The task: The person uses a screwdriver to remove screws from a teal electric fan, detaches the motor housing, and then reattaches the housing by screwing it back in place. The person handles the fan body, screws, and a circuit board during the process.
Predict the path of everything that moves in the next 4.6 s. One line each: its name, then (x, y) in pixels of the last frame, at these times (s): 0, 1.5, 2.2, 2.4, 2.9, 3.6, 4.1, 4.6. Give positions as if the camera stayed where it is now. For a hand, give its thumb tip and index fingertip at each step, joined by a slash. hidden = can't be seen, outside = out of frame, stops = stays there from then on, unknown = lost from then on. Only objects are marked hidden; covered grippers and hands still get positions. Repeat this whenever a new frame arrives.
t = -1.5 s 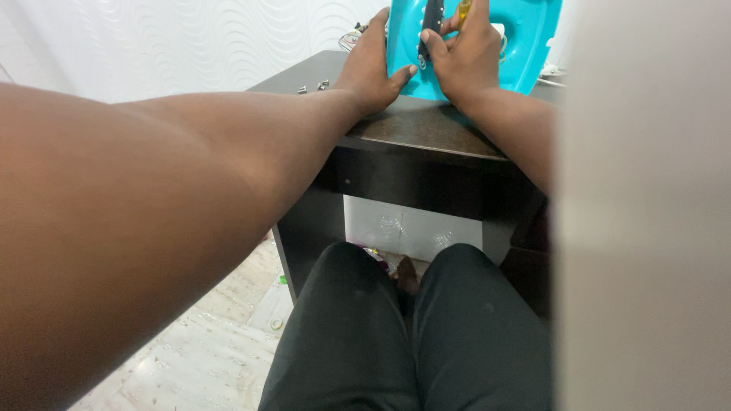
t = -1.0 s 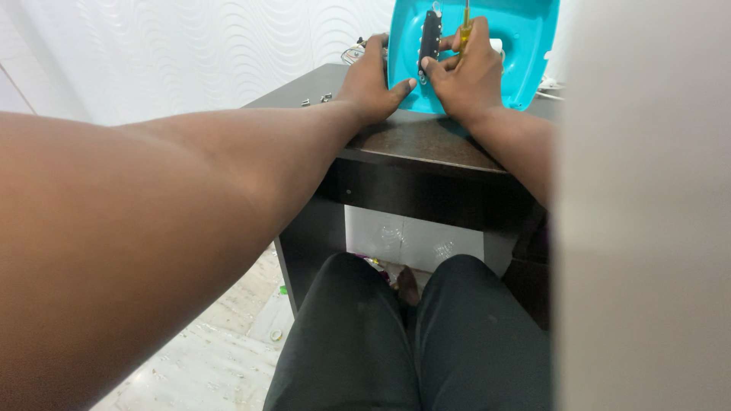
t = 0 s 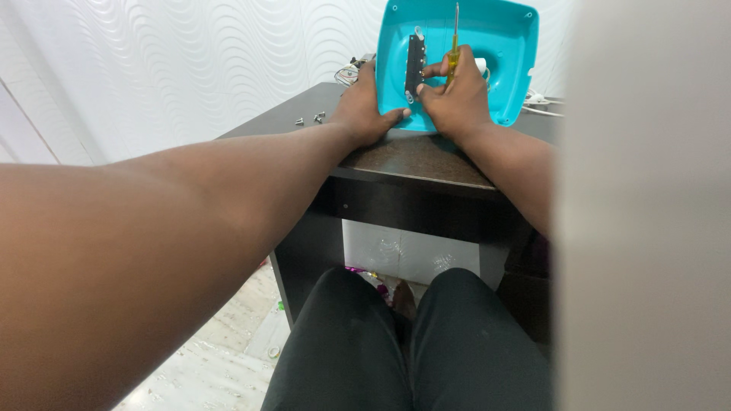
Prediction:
yellow-handled screwdriver: (453, 56) (440, 63) stops
small metal screw: hidden (341, 130) hidden hidden hidden hidden (413, 96) (417, 102)
left hand: (405, 114)/(375, 60) (288, 92)/(287, 90) (352, 137)/(339, 125) (351, 137)/(337, 123) (345, 132)/(339, 129) (345, 120)/(340, 117) (407, 99)/(394, 91) (415, 110)/(405, 104)

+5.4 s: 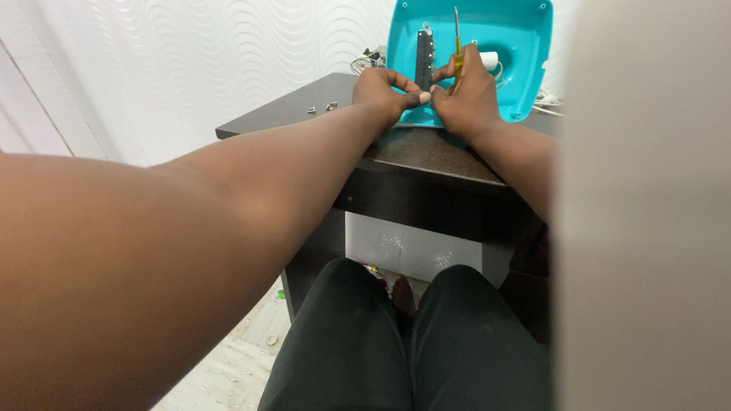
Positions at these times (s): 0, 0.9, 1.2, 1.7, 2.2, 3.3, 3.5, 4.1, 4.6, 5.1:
yellow-handled screwdriver: (458, 56) (457, 58) (455, 59) (454, 61) (455, 74) (446, 108) (445, 109) (437, 107) (436, 106) (470, 108)
small metal screw: hidden hidden hidden (418, 93) (418, 93) (418, 93) (417, 94) (417, 94) (421, 110) (425, 123)
left hand: (426, 100)/(412, 96) (426, 95)/(412, 84) (426, 98)/(414, 91) (415, 100)/(417, 84) (400, 98)/(415, 84) (400, 107)/(414, 86) (399, 108)/(414, 87) (401, 109)/(415, 86) (418, 100)/(414, 87) (410, 105)/(414, 88)
right hand: (433, 89)/(453, 66) (434, 86)/(451, 67) (435, 88)/(449, 68) (439, 91)/(450, 71) (452, 81)/(462, 84) (436, 114)/(449, 107) (435, 114)/(447, 106) (429, 116)/(435, 103) (427, 115)/(433, 102) (452, 114)/(464, 107)

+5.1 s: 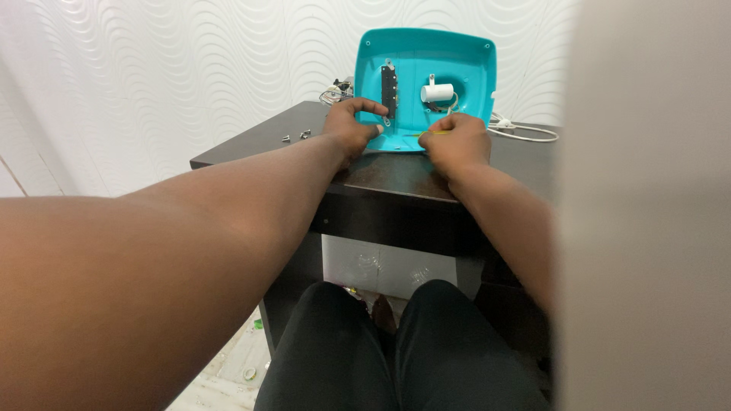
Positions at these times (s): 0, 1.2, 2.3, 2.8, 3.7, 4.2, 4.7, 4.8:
yellow-handled screwdriver: (436, 134) hidden (412, 157) stops
small metal screw: (397, 147) hidden hidden (392, 57) stops
right hand: (422, 138)/(432, 132) (406, 147)/(409, 141) (406, 122)/(415, 122) (394, 58)/(409, 49) (389, 58)/(398, 59) (388, 55)/(399, 57) (390, 59)/(396, 57) (392, 56)/(400, 51)

